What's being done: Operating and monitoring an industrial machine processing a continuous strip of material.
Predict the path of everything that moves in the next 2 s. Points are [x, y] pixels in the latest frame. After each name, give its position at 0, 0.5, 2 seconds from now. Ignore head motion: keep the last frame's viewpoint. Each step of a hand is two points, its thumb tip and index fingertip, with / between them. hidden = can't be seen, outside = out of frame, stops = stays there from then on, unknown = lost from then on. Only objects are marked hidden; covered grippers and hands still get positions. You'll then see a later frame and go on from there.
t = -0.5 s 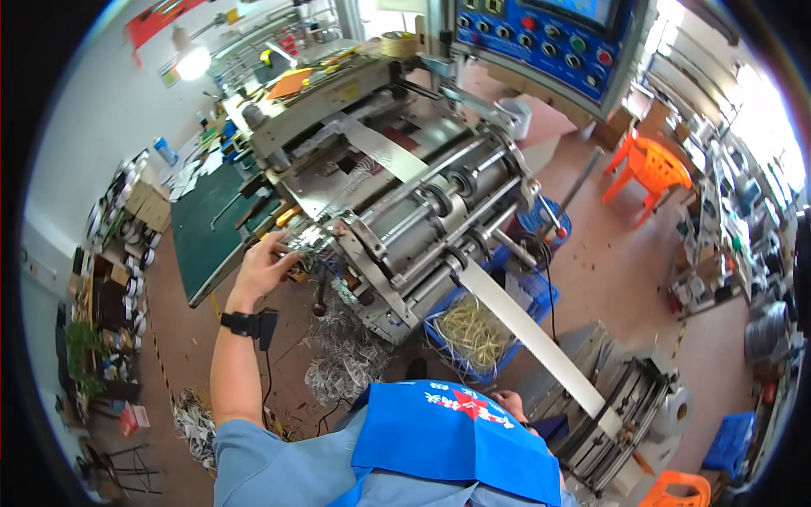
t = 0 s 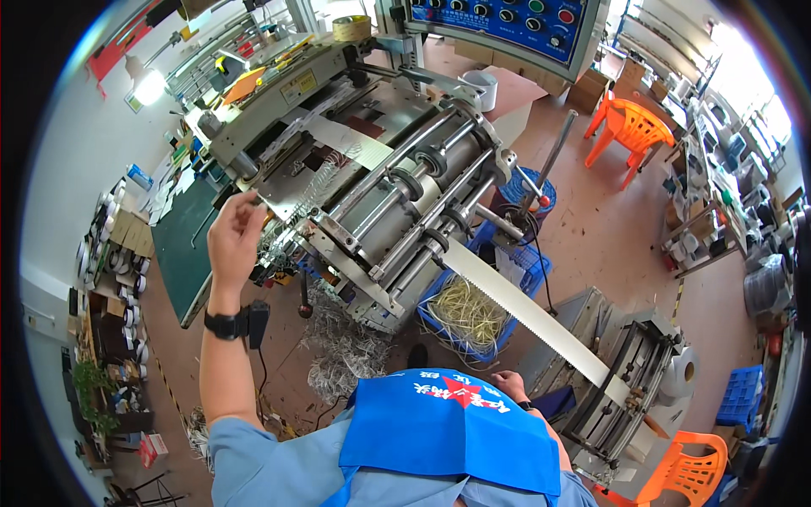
silvery lattice scrap strip: [294, 213] [327, 179] [338, 176]
left hand: [262, 210]/[257, 197] [336, 162]/[335, 164] [341, 119]/[334, 123]
right hand: [494, 376]/[495, 378] [502, 383]/[502, 384] [519, 405]/[519, 399]

